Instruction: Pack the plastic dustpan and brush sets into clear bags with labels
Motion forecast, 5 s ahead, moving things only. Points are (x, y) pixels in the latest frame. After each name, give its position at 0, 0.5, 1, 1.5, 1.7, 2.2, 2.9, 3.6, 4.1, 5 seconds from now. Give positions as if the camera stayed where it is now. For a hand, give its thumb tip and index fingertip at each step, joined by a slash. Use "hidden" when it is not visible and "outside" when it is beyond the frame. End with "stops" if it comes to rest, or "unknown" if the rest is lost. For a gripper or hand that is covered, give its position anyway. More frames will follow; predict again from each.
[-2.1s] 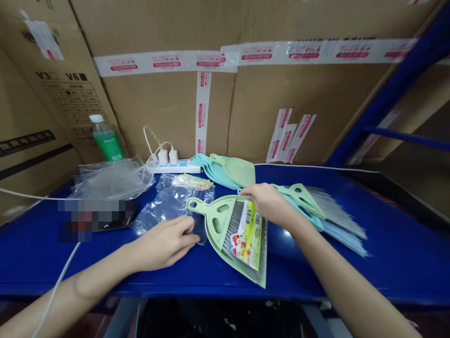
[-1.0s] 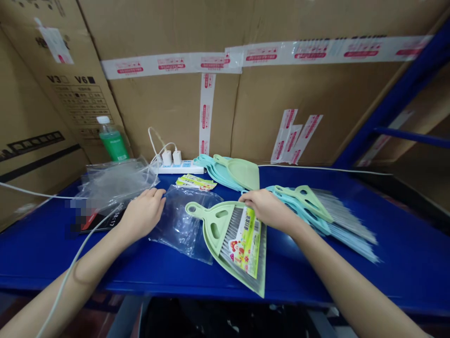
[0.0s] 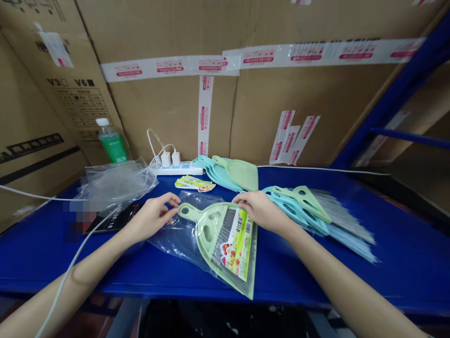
green dustpan and brush set with label: (226, 240) (223, 240) (218, 240) (211, 223) (210, 224) (213, 224) (210, 218) (208, 221) (204, 221) (204, 223)
clear plastic bag: (190, 233) (195, 234) (199, 237) (199, 226) (198, 227) (201, 226) (202, 221) (205, 225) (209, 230) (209, 231)
left hand: (179, 210)/(179, 207) (183, 208)/(176, 204) (182, 205)/(174, 206) (176, 203)/(172, 202) (175, 205)/(173, 201) (167, 207)/(172, 204) (173, 206)/(174, 208) (169, 203)/(171, 202) (170, 199)/(170, 201) (168, 198)/(172, 201)
right hand: (241, 204)/(230, 210) (234, 204)/(225, 207) (233, 198)/(224, 198) (234, 198)/(224, 193) (232, 204)/(224, 193) (228, 209)/(226, 190) (230, 201)/(228, 189) (228, 208)/(226, 188) (235, 217)/(226, 191) (225, 222)/(214, 212)

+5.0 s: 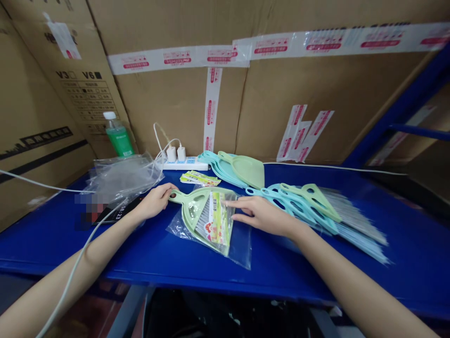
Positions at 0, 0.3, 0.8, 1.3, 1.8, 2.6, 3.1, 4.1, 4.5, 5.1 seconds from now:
green dustpan and brush set with label: (209, 217) (208, 217) (209, 216) (211, 215) (214, 216) (217, 214) stops
left hand: (173, 192)/(178, 194) (172, 191)/(178, 195) (170, 188)/(177, 190) (204, 253)/(209, 240) (192, 238)/(198, 246) (183, 211)/(190, 221) (197, 233)/(203, 236) (189, 235)/(196, 240) (182, 232)/(189, 239) (178, 236)/(192, 244)
right hand: (231, 217)/(219, 207) (224, 221)/(215, 210) (237, 203)/(235, 206) (243, 198)/(233, 192) (254, 209)/(243, 206) (241, 214)/(230, 189) (241, 235)/(228, 194) (240, 237)/(230, 193) (241, 240)/(231, 195) (242, 241)/(232, 195)

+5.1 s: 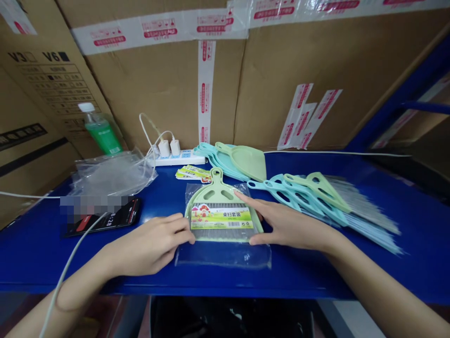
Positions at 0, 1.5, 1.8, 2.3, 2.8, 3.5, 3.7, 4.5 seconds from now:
clear plastic bag: (223, 223) (222, 216) (222, 216) (222, 216) (221, 215) (221, 213) stops
left hand: (176, 243)/(192, 250) (195, 228)/(193, 237) (193, 227)/(193, 233) (188, 223)/(198, 219) (184, 225)/(206, 225) (196, 223)/(204, 224) (200, 226)/(211, 224) (202, 226)/(216, 222)
right hand: (247, 242)/(233, 191) (244, 235)/(257, 244) (252, 233)/(258, 236) (253, 225)/(251, 221) (259, 223)/(253, 220) (257, 219)/(252, 225) (242, 221)/(231, 225) (232, 231)/(220, 225)

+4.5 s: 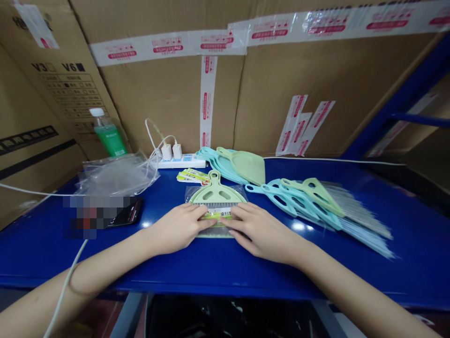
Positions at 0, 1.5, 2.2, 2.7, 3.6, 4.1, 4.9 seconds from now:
green dustpan and brush set with label: (217, 208) (218, 210) (218, 209) (219, 210) (223, 216) (225, 218) (226, 219)
clear plastic bag: (217, 212) (219, 213) (219, 212) (220, 214) (225, 220) (226, 222) (227, 223)
left hand: (202, 226)/(215, 222) (178, 213)/(187, 225) (193, 216)/(186, 224) (187, 218)/(183, 217) (189, 227)/(181, 229) (191, 232)/(183, 235) (194, 234)/(183, 238)
right hand: (230, 230)/(219, 225) (246, 217)/(263, 227) (243, 215)/(257, 220) (253, 220)/(258, 217) (257, 215)/(261, 214) (251, 207)/(248, 201) (250, 210)/(237, 190)

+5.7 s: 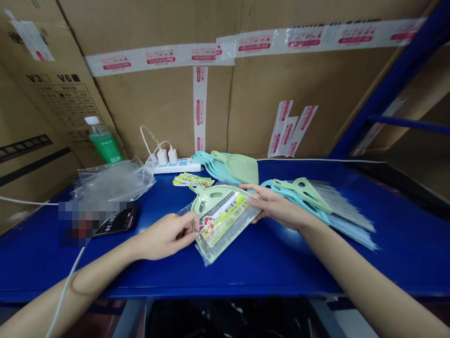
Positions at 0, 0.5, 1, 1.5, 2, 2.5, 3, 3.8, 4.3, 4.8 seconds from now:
clear plastic bag: (223, 221) (221, 219) (219, 212) (223, 212) (226, 216) (226, 215) (225, 216) stops
left hand: (197, 233)/(194, 238) (196, 236)/(198, 240) (200, 236)/(201, 241) (199, 236)/(204, 234) (203, 245)/(204, 232) (202, 242)/(203, 234) (202, 242)/(204, 235) (203, 244)/(205, 236) (208, 252)/(210, 246) (207, 251)/(211, 246)
right hand: (242, 200)/(233, 188) (238, 194)/(232, 193) (231, 219)/(220, 204) (239, 216)/(227, 201) (239, 218)/(227, 199) (236, 232)/(229, 189) (234, 233)/(237, 180) (235, 241)/(228, 193) (233, 253)/(225, 226) (239, 245)/(222, 229)

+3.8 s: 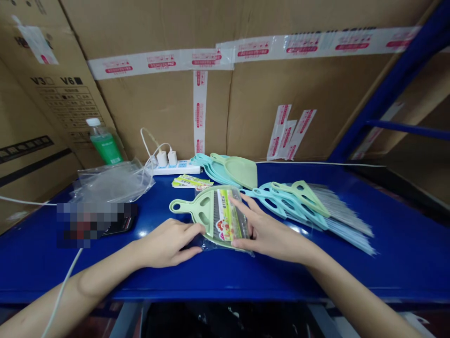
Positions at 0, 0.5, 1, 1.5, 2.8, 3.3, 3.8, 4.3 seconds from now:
left hand: (200, 246)/(203, 239) (205, 255)/(208, 248) (204, 253)/(208, 249) (204, 253)/(210, 246) (206, 269)/(210, 247) (203, 258)/(209, 248) (203, 246)/(205, 251) (200, 249)/(203, 253)
right hand: (232, 244)/(226, 195) (230, 256)/(223, 229) (237, 249)/(219, 232) (230, 248)/(217, 240) (229, 210)/(233, 203) (225, 212)/(220, 202) (225, 219)/(214, 205) (226, 215)/(215, 202)

